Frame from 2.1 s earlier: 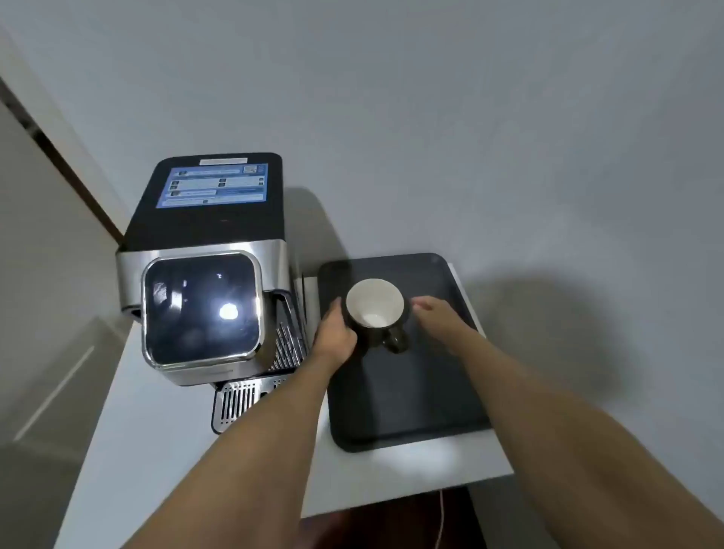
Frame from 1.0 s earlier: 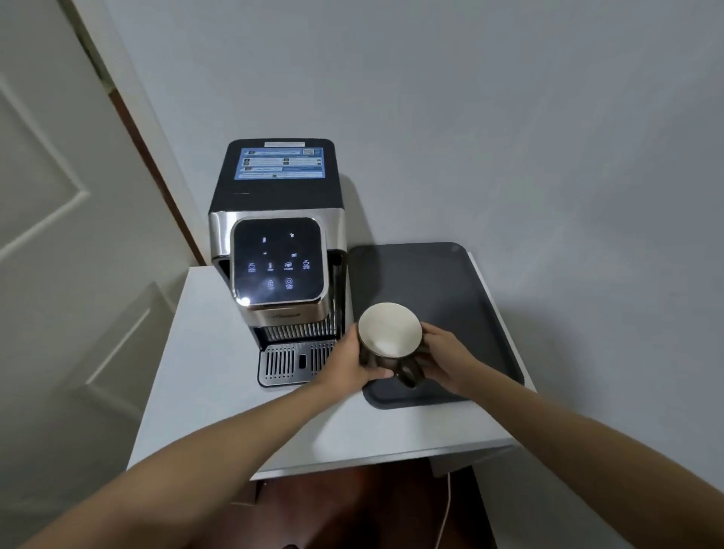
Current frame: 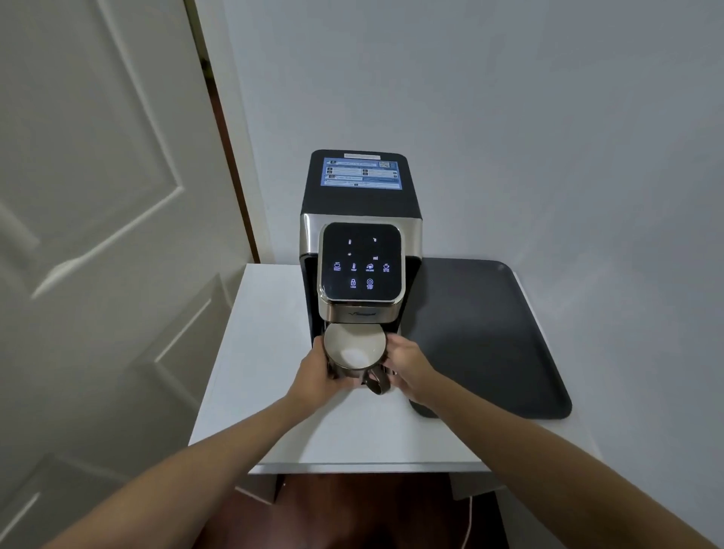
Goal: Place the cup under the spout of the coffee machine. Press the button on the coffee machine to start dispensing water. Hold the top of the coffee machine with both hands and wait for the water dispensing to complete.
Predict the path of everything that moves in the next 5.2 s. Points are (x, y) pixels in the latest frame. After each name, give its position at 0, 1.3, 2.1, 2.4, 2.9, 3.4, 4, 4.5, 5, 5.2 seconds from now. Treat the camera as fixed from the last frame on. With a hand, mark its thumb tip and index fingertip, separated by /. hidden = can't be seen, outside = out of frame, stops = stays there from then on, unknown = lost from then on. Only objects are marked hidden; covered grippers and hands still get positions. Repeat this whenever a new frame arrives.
left hand: (360, 381)/(338, 342) (318, 198)/(325, 204) (343, 169)/(335, 159) (346, 180)/(339, 160) stops
right hand: (381, 345)/(367, 338) (362, 283)/(402, 218) (372, 179)/(380, 160) stops

